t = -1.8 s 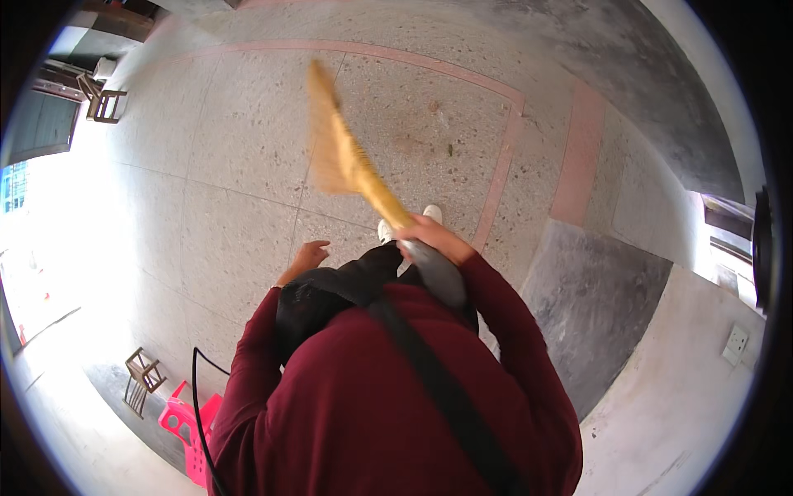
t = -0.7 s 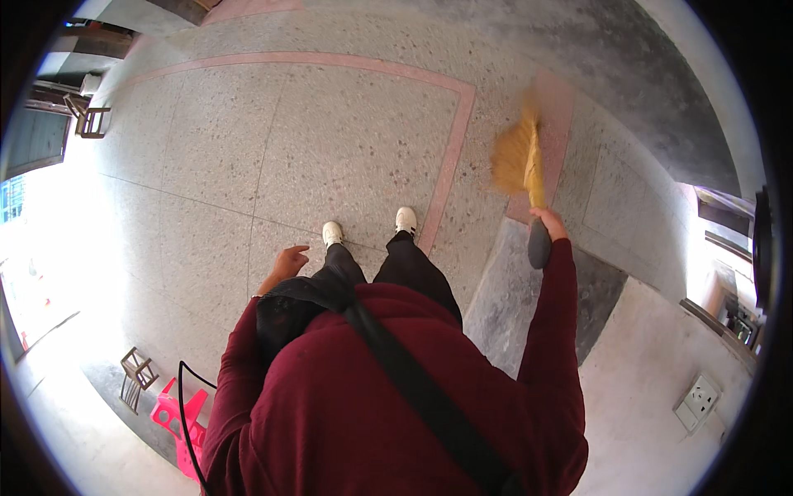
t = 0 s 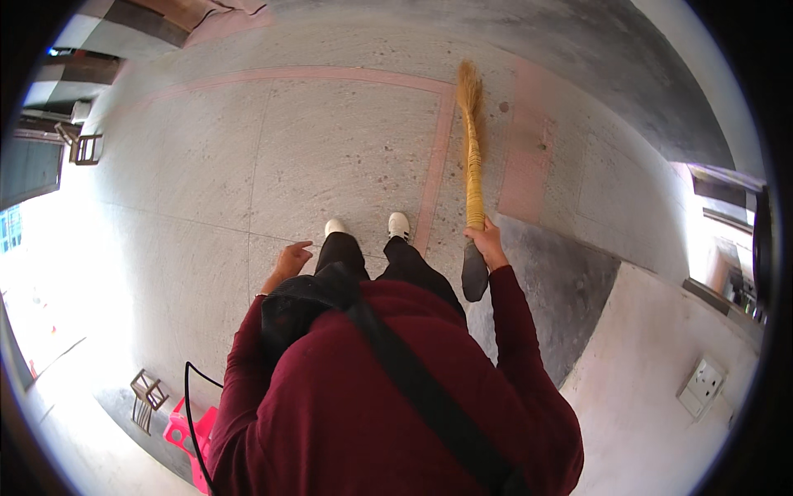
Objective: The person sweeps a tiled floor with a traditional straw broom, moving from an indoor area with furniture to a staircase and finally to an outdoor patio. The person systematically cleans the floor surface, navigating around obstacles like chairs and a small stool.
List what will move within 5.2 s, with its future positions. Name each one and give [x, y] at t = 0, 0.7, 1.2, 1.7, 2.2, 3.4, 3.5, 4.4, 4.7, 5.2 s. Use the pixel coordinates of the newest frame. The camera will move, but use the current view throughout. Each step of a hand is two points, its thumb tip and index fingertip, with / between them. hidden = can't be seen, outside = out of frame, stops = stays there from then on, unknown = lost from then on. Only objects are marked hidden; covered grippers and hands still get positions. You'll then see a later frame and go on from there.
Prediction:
straw broom with yellow wrapped handle and gray grip: [473, 171] [287, 90] [368, 81] [434, 73] [427, 104] [592, 157] [596, 153] [623, 162] [634, 175] [653, 189]
left hand: [309, 256]/[309, 245] [266, 234]/[267, 225] [278, 207]/[280, 199] [286, 199]/[288, 191] [320, 177]/[324, 170] [446, 78]/[452, 76] [454, 73]/[459, 71] [558, 95]/[560, 95] [571, 91]/[572, 92] [619, 126]/[617, 124]
right hand: [467, 227]/[473, 213] [298, 112]/[302, 115] [367, 119]/[372, 117] [452, 105]/[446, 112] [442, 156]/[437, 157] [585, 189]/[584, 193] [591, 183]/[590, 189] [626, 196]/[621, 195] [634, 210]/[629, 210] [653, 220]/[649, 222]

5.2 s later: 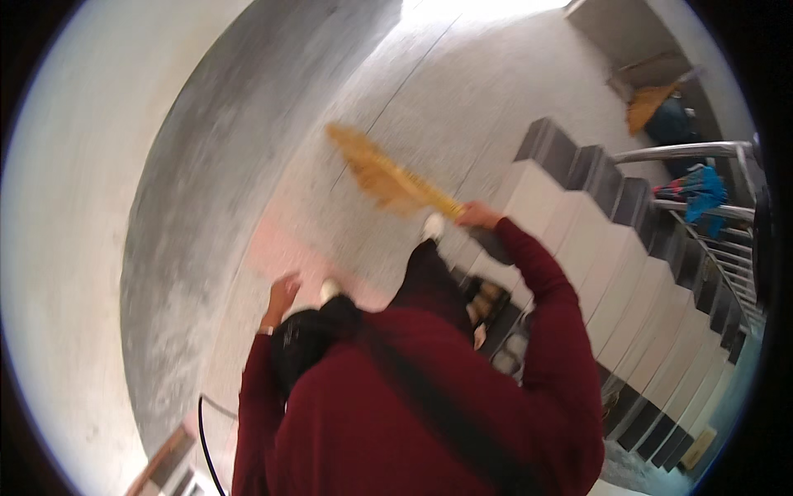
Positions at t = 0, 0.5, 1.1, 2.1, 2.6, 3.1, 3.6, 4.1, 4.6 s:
straw broom with yellow wrapped handle and gray grip: [413, 187] [463, 101] [512, 41] outside outside outside outside outside outside
left hand: [299, 284]/[298, 274] [364, 210]/[361, 203] [458, 82]/[454, 78] [522, 0]/outside outside outside outside outside outside
right hand: [456, 223]/[458, 219] [494, 130]/[495, 134] [541, 63]/[538, 67] [568, 8]/[565, 12] outside outside outside outside outside

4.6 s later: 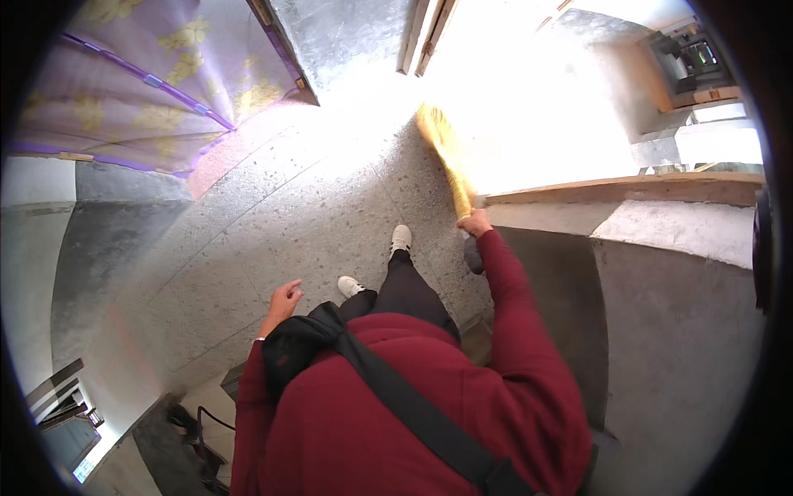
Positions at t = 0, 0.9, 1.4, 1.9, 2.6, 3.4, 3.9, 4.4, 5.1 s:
straw broom with yellow wrapped handle and gray grip: [455, 177] [435, 195] [444, 160] [463, 167] [483, 175] [488, 168] [443, 189] [379, 222] [247, 344]
left hand: [300, 294]/[300, 282] [307, 288]/[307, 278] [296, 295]/[296, 285] [296, 283]/[296, 272] [306, 281]/[308, 270] [305, 279]/[306, 269] [296, 297]/[296, 286] [291, 329]/[289, 319] [327, 394]/[321, 389]
right hand: [456, 223]/[464, 219] [452, 239]/[444, 252] [446, 183]/[431, 190] [450, 219]/[459, 223] [466, 242]/[490, 223] [463, 236]/[489, 215] [436, 237]/[443, 222] [412, 284]/[413, 283] [296, 336]/[297, 327]

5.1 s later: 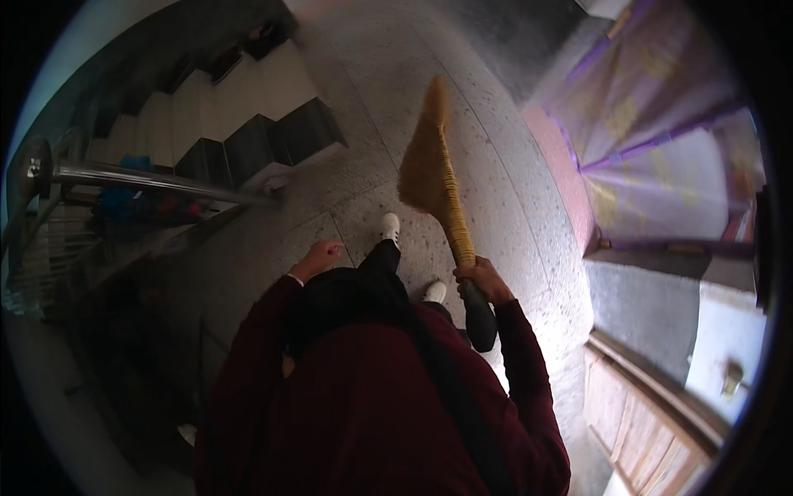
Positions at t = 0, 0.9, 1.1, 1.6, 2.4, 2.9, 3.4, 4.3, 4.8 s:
straw broom with yellow wrapped handle and gray grip: [449, 205] [342, 55] [296, 34] [304, 28] [338, 32] [351, 32] [286, 17] [329, 8] outside
left hand: [339, 255]/[343, 246] [302, 187]/[302, 182] [309, 166]/[308, 161] [316, 142]/[316, 138] [298, 144]/[300, 141] [285, 139]/[286, 135] [283, 113]/[283, 111] [292, 65]/[292, 65] [293, 61]/[293, 61]
right hand: [459, 274]/[461, 271] [360, 86]/[363, 80] [324, 41]/[327, 44] [334, 29]/[336, 34] [357, 42]/[359, 44] [362, 42]/[364, 42] [311, 9]/[311, 16] [347, 6]/[348, 11] outside

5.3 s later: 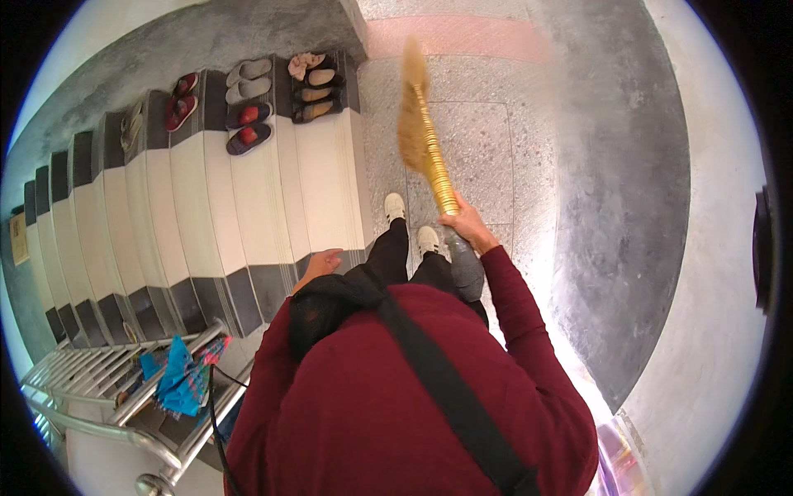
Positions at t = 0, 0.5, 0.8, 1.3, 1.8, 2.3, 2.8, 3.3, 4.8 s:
straw broom with yellow wrapped handle and gray grip: [436, 169] [468, 132] [447, 82] [455, 43] [438, 61] [437, 75] [424, 32] [483, 9] outside
left hand: [337, 260]/[339, 250] [310, 215]/[313, 205] [318, 181]/[322, 172] [351, 114]/[352, 109] [350, 125]/[352, 119] [336, 136]/[338, 129] [346, 127]/[348, 120] [360, 86]/[360, 82] outside
right hand: [441, 219]/[445, 194] [466, 166]/[469, 157] [444, 117]/[450, 107] [477, 74]/[472, 68] [476, 85]/[466, 87] [472, 97]/[465, 99] [446, 62]/[441, 59] [492, 38]/[491, 34] outside

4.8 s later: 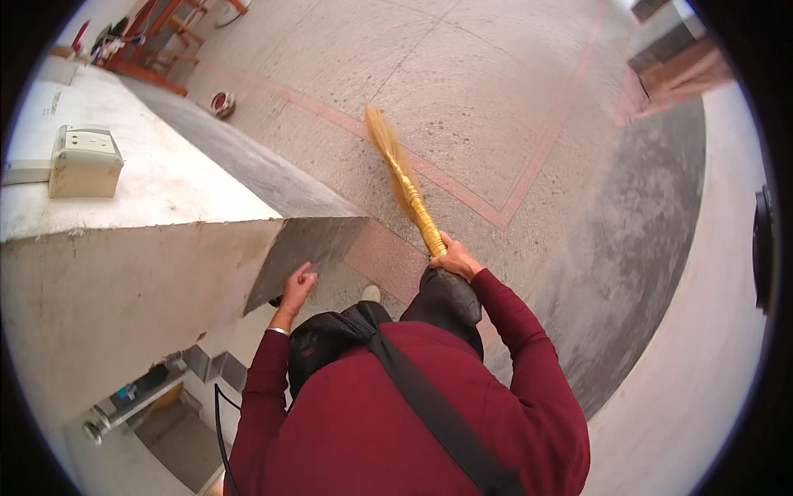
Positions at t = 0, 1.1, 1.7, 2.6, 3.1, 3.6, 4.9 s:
straw broom with yellow wrapped handle and gray grip: [415, 205] [375, 156] [497, 81] [438, 12] outside outside outside
left hand: [312, 277]/[309, 265] [346, 240]/[342, 233] [393, 158]/[387, 153] [316, 65]/[316, 67] [326, 49]/[325, 51] [344, 12]/[342, 14] outside
right hand: [433, 262]/[435, 239] [392, 177]/[394, 175] [501, 104]/[500, 103] [443, 26]/[443, 30] outside outside outside

